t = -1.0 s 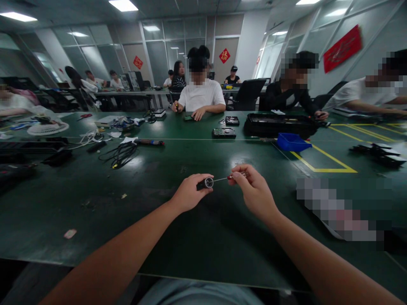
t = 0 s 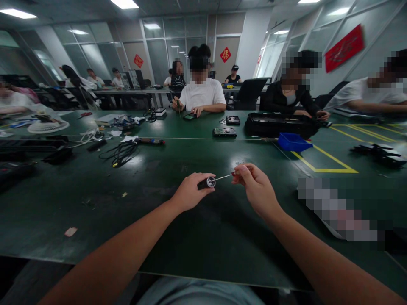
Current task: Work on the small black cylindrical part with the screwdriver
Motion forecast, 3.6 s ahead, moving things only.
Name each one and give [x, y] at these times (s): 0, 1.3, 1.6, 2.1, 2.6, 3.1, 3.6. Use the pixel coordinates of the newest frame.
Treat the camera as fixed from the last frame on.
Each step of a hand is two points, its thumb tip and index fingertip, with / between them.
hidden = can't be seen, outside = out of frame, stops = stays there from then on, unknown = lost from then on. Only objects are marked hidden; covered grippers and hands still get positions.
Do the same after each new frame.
left hand: [213, 190]/[216, 176] [210, 188]/[213, 176] [211, 187]/[213, 175] [210, 188]/[213, 176] [211, 186]/[214, 175] [214, 189]/[212, 179] [222, 210]/[219, 205]
right hand: [240, 165]/[234, 170] [234, 175]/[225, 183] [234, 173]/[227, 173] [234, 169]/[230, 173] [242, 162]/[237, 169] [247, 163]/[240, 165] [245, 164]/[238, 166]

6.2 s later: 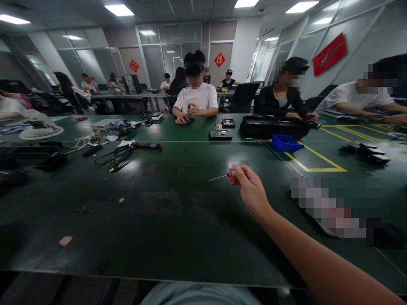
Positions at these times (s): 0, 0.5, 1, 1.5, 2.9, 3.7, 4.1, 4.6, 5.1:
small red-handled screwdriver: [228, 175] [228, 175] [232, 183] [232, 178] [226, 183] [227, 177] [229, 177] [226, 179] [224, 181]
black cylinder with silver rim: hidden [93, 172] [198, 182] [206, 191] [204, 189] [204, 189] [204, 190] [204, 189] [202, 187]
right hand: [235, 167]/[230, 171] [236, 166]/[230, 171] [239, 167]/[233, 177] [242, 167]/[234, 172] [230, 176]/[226, 178] [234, 169]/[229, 173] [237, 166]/[232, 171] [229, 173]/[228, 176] [227, 178]/[227, 177]

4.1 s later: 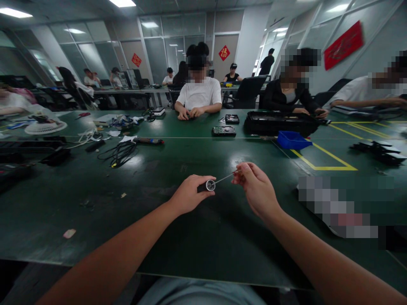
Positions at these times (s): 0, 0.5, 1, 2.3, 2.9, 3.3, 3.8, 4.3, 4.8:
right hand: [241, 163]/[236, 168] [233, 170]/[232, 173] [230, 175]/[230, 173] [238, 164]/[233, 170] [236, 169]/[233, 171] [228, 176]/[233, 178] [235, 171]/[229, 178] [234, 171]/[228, 172] [240, 163]/[234, 170]

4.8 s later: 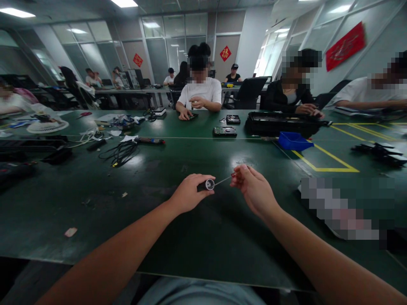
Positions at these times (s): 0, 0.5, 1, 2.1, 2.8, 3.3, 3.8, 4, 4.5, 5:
black cylinder with silver rim: [207, 185] [205, 183] [205, 183] [205, 185] [205, 185] [203, 180] hidden hidden hidden [182, 171]
left hand: [212, 192]/[215, 179] [212, 190]/[214, 177] [212, 190]/[214, 177] [212, 192]/[214, 180] [211, 192]/[213, 180] [208, 184]/[209, 172] [213, 197]/[216, 193] [214, 201]/[215, 195] [212, 198]/[213, 197] [187, 162]/[190, 161]
right hand: [241, 163]/[235, 170] [233, 174]/[229, 174] [230, 175]/[227, 175] [237, 173]/[233, 174] stops

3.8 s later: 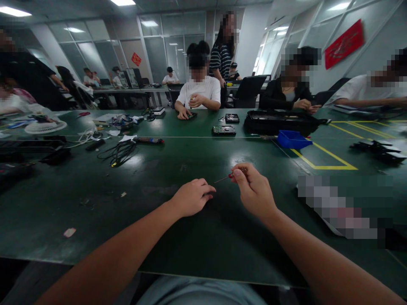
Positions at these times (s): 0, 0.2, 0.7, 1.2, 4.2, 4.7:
left hand: [213, 197]/[216, 192] [214, 200]/[215, 194] [212, 197]/[212, 196] [186, 161]/[190, 160] unknown

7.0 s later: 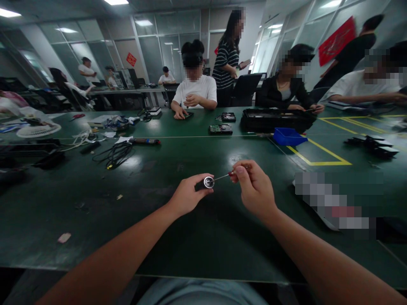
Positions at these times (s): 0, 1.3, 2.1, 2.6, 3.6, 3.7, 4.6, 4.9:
right hand: [236, 167]/[232, 169] [233, 167]/[230, 166] [236, 167]/[231, 168] [231, 172]/[227, 169] [237, 160]/[232, 167] [238, 161]/[233, 166] [237, 165]/[232, 167] [225, 172]/[232, 177]

